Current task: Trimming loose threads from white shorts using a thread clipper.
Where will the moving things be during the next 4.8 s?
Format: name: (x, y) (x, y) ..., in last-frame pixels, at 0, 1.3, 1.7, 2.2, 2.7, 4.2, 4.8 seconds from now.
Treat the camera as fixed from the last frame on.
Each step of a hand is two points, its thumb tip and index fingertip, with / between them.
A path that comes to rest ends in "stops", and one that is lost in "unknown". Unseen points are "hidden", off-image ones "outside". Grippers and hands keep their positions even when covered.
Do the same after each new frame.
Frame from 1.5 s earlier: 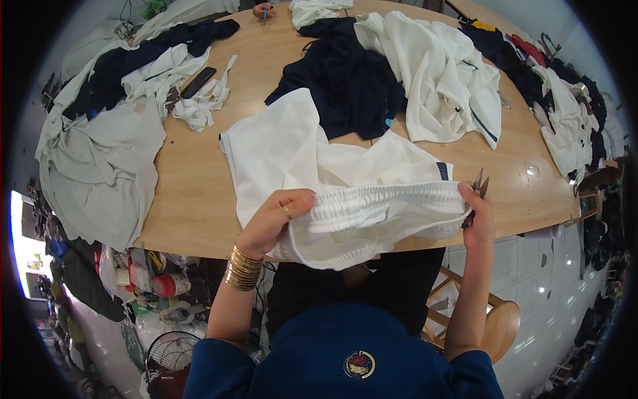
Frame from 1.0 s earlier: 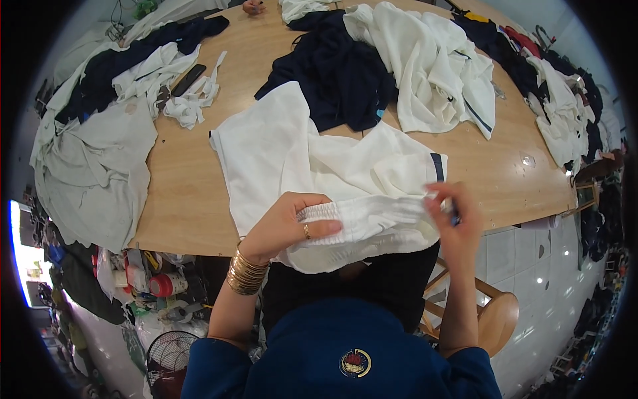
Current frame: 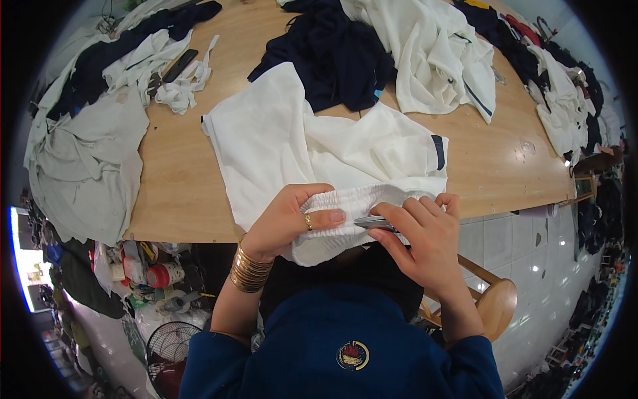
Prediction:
left hand: (342, 218)/(346, 200) (346, 214)/(352, 202) (347, 217)/(352, 208) (350, 211)/(356, 208) (352, 203)/(357, 198) (351, 200)/(360, 196) (347, 190)/(355, 198)

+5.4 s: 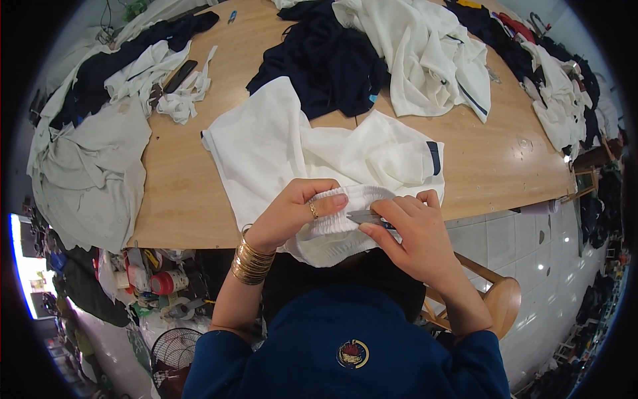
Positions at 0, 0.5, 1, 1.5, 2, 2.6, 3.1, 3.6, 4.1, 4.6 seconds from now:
white shorts with navy trim: (324, 168) (323, 168) (326, 169) (327, 172) (338, 179) (348, 191) (356, 182) (341, 201) (361, 197) (368, 198)
blue-handled thread clipper: (371, 217) (395, 206) (397, 232) (417, 204) (488, 176) (420, 167) (509, 149) (389, 191) (493, 164) (499, 173)
left hand: (344, 197)/(350, 205) (338, 192)/(345, 204) (344, 199)/(345, 210) (338, 202)/(340, 211) (295, 215)/(313, 199) (319, 190)/(339, 176) (241, 179)/(260, 164) (320, 196)/(338, 184) (261, 196)/(275, 187) (262, 190)/(280, 178)
right hand: (367, 227)/(380, 216) (382, 212)/(390, 202) (367, 240)/(369, 224) (384, 214)/(388, 197) (467, 175)/(465, 172) (392, 183)/(389, 171) (491, 147)/(487, 144) (370, 208)/(364, 185) (476, 170)/(471, 165) (482, 180)/(475, 174)

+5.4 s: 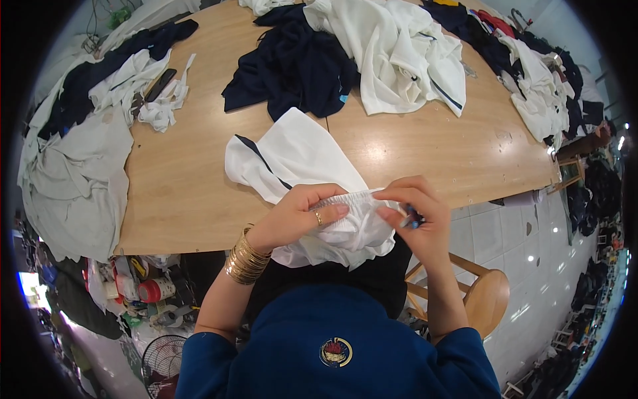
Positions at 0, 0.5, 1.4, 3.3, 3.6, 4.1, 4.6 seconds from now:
white shorts with navy trim: (317, 176) (319, 179) (319, 176) (326, 171) (339, 204) (356, 202) (356, 201)
blue-handled thread clipper: (412, 216) (442, 201) (382, 228) (388, 227) (413, 181) (404, 133) (432, 156)
left hand: (345, 209)/(352, 209) (346, 224)/(347, 212) (349, 217)/(351, 210) (348, 208)/(349, 209) (325, 214)/(326, 210) (275, 184)/(274, 146) (310, 201)/(308, 177)
right hand: (389, 212)/(382, 194) (402, 200)/(403, 199) (378, 230)/(393, 211) (372, 217)/(370, 204) (376, 179)/(378, 172) (378, 139)/(386, 142) (412, 143)/(405, 149)

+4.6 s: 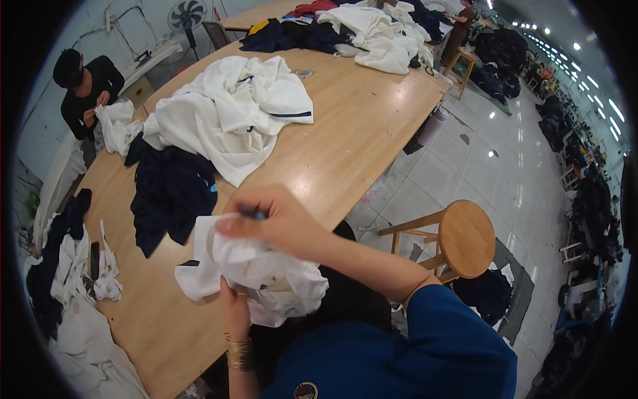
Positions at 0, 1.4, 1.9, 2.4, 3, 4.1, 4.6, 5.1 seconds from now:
white shorts with navy trim: (257, 269) (238, 273) (252, 277) (231, 282) (233, 276) (227, 280) stops
blue-handled thread clipper: (252, 211) (270, 192) (263, 234) (258, 250) (269, 255) (265, 278) (261, 281) (259, 278)
left hand: (242, 286)/(228, 269) (196, 286)/(193, 283) (231, 254)/(231, 259) (220, 275)/(225, 277) (235, 288)/(218, 269) (247, 303)/(214, 264) stops
right hand: (225, 221)/(230, 224) (263, 199)/(265, 193) (260, 240)/(252, 234) (241, 257)/(244, 254) (254, 272)/(252, 263) (265, 290)/(266, 273) (263, 290)/(264, 273) (262, 285)/(260, 269)

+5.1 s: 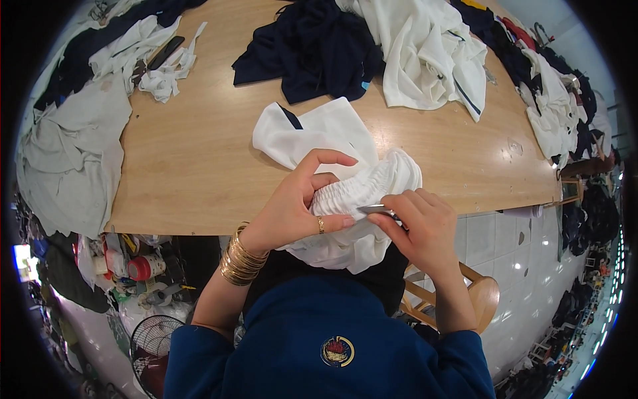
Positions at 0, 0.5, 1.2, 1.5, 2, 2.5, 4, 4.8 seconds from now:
white shorts with navy trim: (349, 188) (349, 197) (340, 185) (347, 180) (346, 181) (358, 183) (388, 226) (377, 210)
blue-handled thread clipper: (379, 210) (430, 187) (410, 208) (417, 190) (426, 193) (418, 237) (499, 168) (496, 143)
left hand: (352, 227)/(351, 162) (335, 233)/(344, 184) (316, 160)/(314, 122) (332, 165)/(324, 117) (335, 156)/(320, 113) (339, 149)/(335, 113) (369, 186)/(365, 176) (353, 156)/(344, 155)
right hand: (375, 219)/(389, 205) (403, 189)/(401, 165) (380, 203)/(382, 188) (382, 195)/(384, 187) (402, 180)/(409, 171) (383, 213)/(405, 198) (470, 196)/(462, 179) (462, 169)/(442, 123)

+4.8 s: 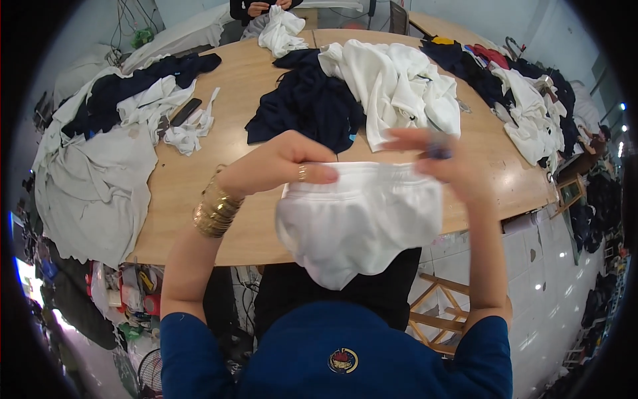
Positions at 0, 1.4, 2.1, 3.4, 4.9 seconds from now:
white shorts with navy trim: (354, 214) (346, 211) (311, 207) (309, 217) (313, 210)
blue-handled thread clipper: (437, 151) (437, 140) (387, 174) (378, 205) (363, 197)
left hand: (331, 177)/(328, 181) (260, 183)/(261, 187) (216, 177)/(215, 173) (340, 189)/(339, 189) (348, 183)/(344, 182)
right hand: (411, 175)/(396, 149) (430, 144)/(436, 140) (383, 176)/(391, 173) (372, 205)/(372, 204) (358, 196)/(367, 197)

